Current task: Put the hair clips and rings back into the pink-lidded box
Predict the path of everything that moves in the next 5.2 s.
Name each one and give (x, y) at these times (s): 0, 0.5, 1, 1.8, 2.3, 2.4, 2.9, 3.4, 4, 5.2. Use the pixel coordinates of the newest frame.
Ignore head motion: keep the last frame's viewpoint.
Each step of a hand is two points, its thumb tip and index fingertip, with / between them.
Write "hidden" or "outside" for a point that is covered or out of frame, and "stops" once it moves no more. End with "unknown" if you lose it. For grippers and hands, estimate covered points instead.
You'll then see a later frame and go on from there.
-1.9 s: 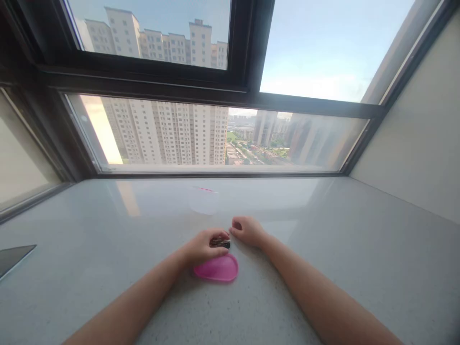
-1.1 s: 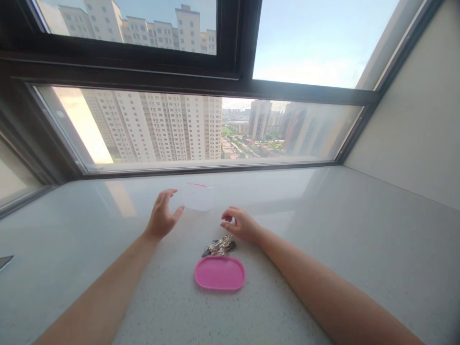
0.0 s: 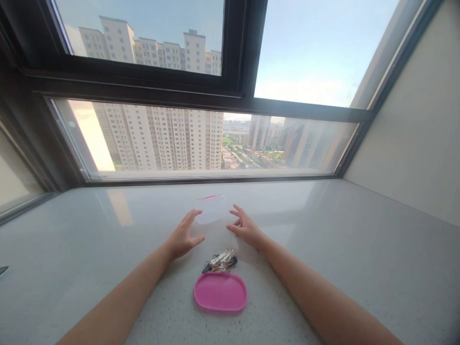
clear plastic box with pink handle: (211, 209) (219, 221) (216, 226) stops
bunny-shaped wire hair clip: hidden hidden hidden hidden hidden hidden hidden (231, 254) (228, 249) (233, 240)
left hand: (202, 236)/(202, 212) (207, 236)/(207, 220) (203, 234)/(199, 212) (193, 241)/(190, 240) (209, 273)/(213, 261) (208, 271)/(212, 265) (206, 264)/(209, 265) (208, 261)/(210, 256) (211, 267)/(211, 275) (211, 260)/(212, 255)
right hand: (228, 226)/(233, 204) (230, 231)/(229, 216) (226, 239)/(227, 225) (247, 219)/(246, 217) (237, 254)/(231, 242) (238, 262)/(227, 250) (231, 261)/(226, 259) (226, 260)/(231, 258) (229, 245)/(235, 254) (232, 248)/(231, 241)

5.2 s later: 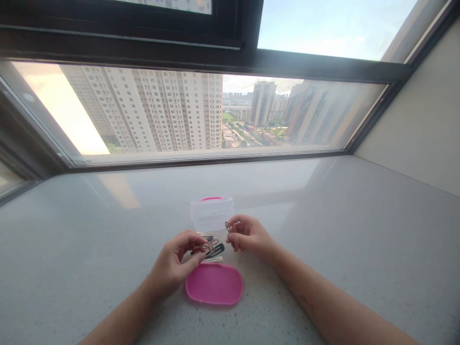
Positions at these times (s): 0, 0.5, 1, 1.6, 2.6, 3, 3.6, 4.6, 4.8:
bunny-shaped wire hair clip: (209, 246) (194, 244) (194, 232) (188, 237) (196, 235) stops
bunny-shaped wire hair clip: (230, 229) (230, 233) (225, 232) (226, 237) (220, 235) stops
left hand: (204, 252)/(206, 246) (200, 243)/(206, 231) (198, 236)/(195, 237) (203, 247)/(203, 243) (201, 249)/(201, 243) (201, 248)/(201, 241) stops
right hand: (228, 238)/(227, 230) (226, 246)/(219, 237) (225, 241)/(221, 241) (224, 249)/(218, 247) (223, 249)/(223, 242) (222, 250)/(224, 240) (222, 251)/(224, 238) stops

